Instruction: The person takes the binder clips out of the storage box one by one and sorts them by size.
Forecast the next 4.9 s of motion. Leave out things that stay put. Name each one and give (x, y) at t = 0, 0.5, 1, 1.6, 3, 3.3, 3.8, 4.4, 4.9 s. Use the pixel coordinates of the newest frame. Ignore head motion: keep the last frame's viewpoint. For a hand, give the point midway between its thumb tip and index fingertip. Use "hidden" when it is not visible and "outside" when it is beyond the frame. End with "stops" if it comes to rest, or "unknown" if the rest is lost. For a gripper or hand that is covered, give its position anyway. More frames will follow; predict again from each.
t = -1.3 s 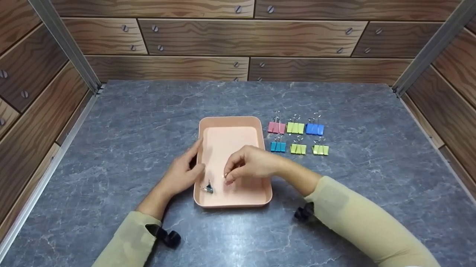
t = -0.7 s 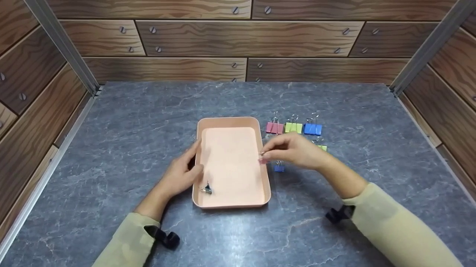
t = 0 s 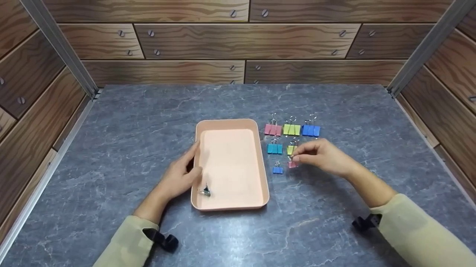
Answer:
right hand: (298, 162) (302, 167) (303, 168) (302, 167) (286, 157) (259, 166) (225, 184) (218, 186) (219, 193)

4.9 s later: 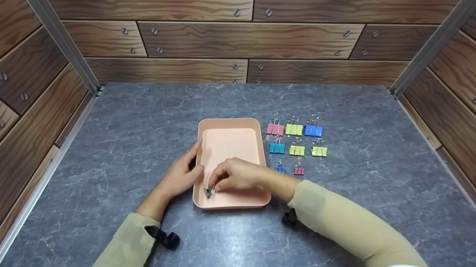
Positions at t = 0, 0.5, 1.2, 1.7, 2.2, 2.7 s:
small teal binder clip: (209, 192) (214, 188) (252, 165) (295, 158) (314, 164) (319, 170)
right hand: (220, 192) (224, 186) (257, 162) (301, 154) (319, 160) (322, 165)

